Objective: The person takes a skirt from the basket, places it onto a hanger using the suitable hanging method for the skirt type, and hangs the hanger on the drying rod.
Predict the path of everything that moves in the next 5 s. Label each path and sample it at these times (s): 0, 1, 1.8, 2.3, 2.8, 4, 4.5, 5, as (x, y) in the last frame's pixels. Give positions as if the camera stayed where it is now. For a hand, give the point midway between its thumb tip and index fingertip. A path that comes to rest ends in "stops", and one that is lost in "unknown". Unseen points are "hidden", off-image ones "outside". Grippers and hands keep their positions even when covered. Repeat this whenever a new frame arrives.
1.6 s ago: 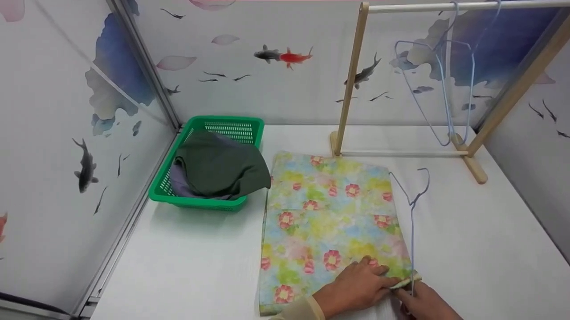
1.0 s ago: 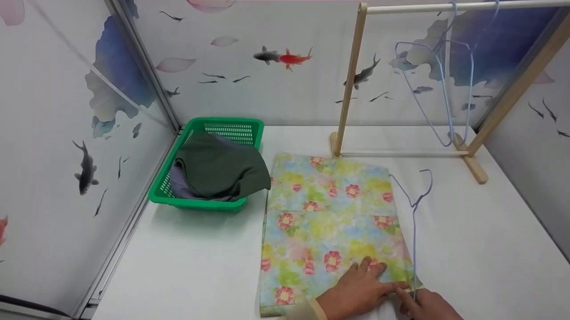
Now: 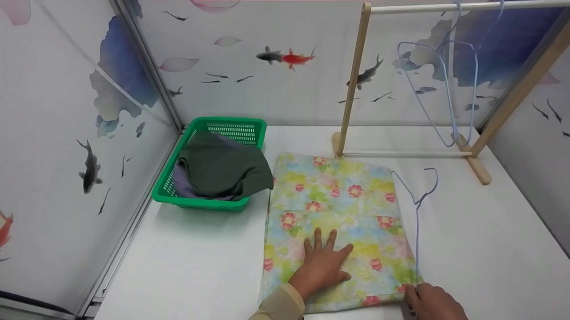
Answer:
blue wire hanger: (418, 213) (426, 204) (434, 211) (416, 203) (415, 207) (394, 208) (389, 212) (379, 207)
right hand: (412, 298) (416, 285) (424, 296) (412, 282) (411, 294) (391, 295) (386, 301) (379, 299)

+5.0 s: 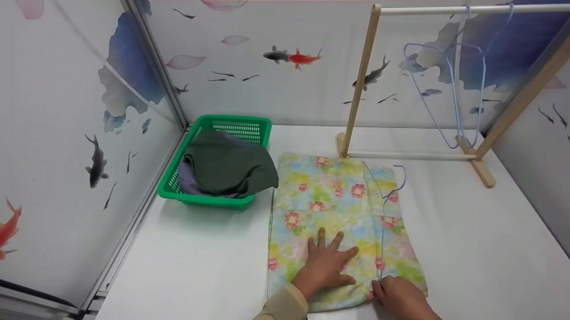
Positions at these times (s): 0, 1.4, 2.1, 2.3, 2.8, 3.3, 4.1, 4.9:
blue wire hanger: (384, 207) (371, 209) (375, 209) (371, 203) (366, 208) (355, 210) (360, 204) (347, 209)
right hand: (382, 299) (369, 295) (374, 295) (371, 288) (368, 296) (355, 300) (355, 285) (348, 297)

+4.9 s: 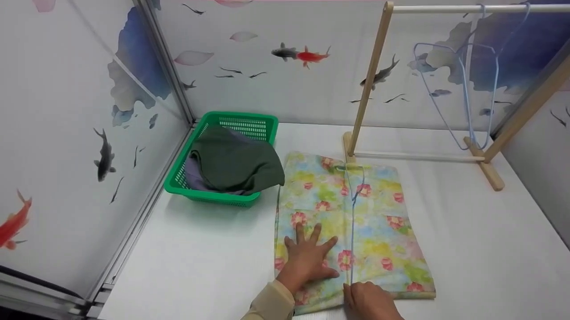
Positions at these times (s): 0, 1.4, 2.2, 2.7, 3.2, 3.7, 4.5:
floral skirt: (349, 228) (350, 228) (351, 226) (350, 220) (366, 217) (377, 225) (356, 252)
blue wire hanger: (354, 209) (349, 203) (368, 188) (384, 170) (405, 151) (412, 145) (377, 171)
right hand: (353, 296) (350, 288) (376, 280) (412, 272) (452, 266) (484, 273) (484, 265)

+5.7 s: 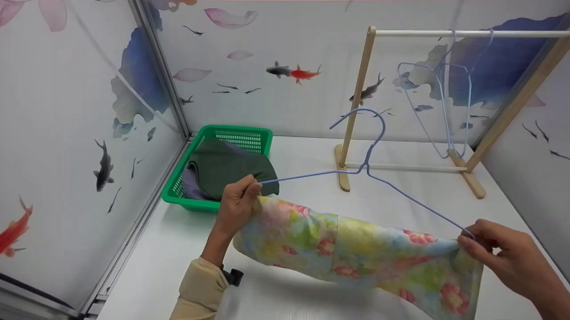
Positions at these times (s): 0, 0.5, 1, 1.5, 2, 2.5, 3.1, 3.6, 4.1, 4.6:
floral skirt: (356, 251) (354, 249) (353, 262) (353, 270) (384, 242) (421, 201) (425, 178) (401, 153) (383, 147) (363, 148)
blue wire hanger: (365, 178) (365, 178) (373, 191) (365, 195) (410, 168) (469, 130) (470, 96) (427, 74) (395, 73) (383, 80)
left hand: (263, 193) (262, 198) (266, 205) (270, 204) (282, 200) (286, 225) (293, 234) (290, 236) (285, 239) (284, 241)
right hand: (463, 240) (459, 235) (436, 245) (435, 254) (475, 238) (505, 213) (504, 175) (459, 126) (421, 110) (392, 130)

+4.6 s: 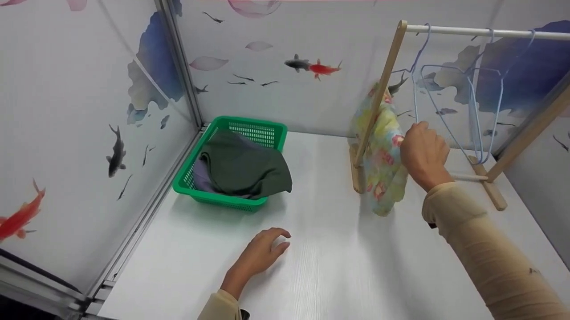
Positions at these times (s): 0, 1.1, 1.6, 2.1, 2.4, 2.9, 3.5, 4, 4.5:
left hand: (294, 240) (300, 246) (303, 247) (307, 250) (309, 252) (313, 253) (311, 247) (301, 199) (274, 165)
right hand: (417, 134) (405, 145) (406, 165) (410, 198) (407, 220) (392, 248) (378, 276) (384, 285) (397, 290)

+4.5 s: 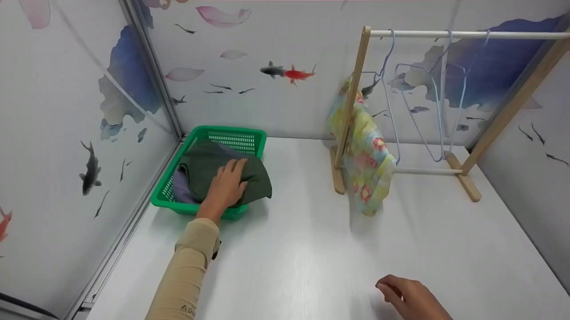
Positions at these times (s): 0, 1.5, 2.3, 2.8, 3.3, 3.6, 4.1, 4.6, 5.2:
dark green skirt: (218, 171) (240, 173) (272, 186) (314, 216) (338, 235) (343, 233) (342, 240) (350, 237) (376, 247)
left hand: (252, 172) (246, 150) (280, 150) (316, 161) (333, 177) (333, 184) (336, 185) (338, 192) (367, 237)
right hand: (378, 287) (392, 288) (383, 252) (348, 237) (360, 231) (379, 223) (388, 218) (394, 212) (400, 201)

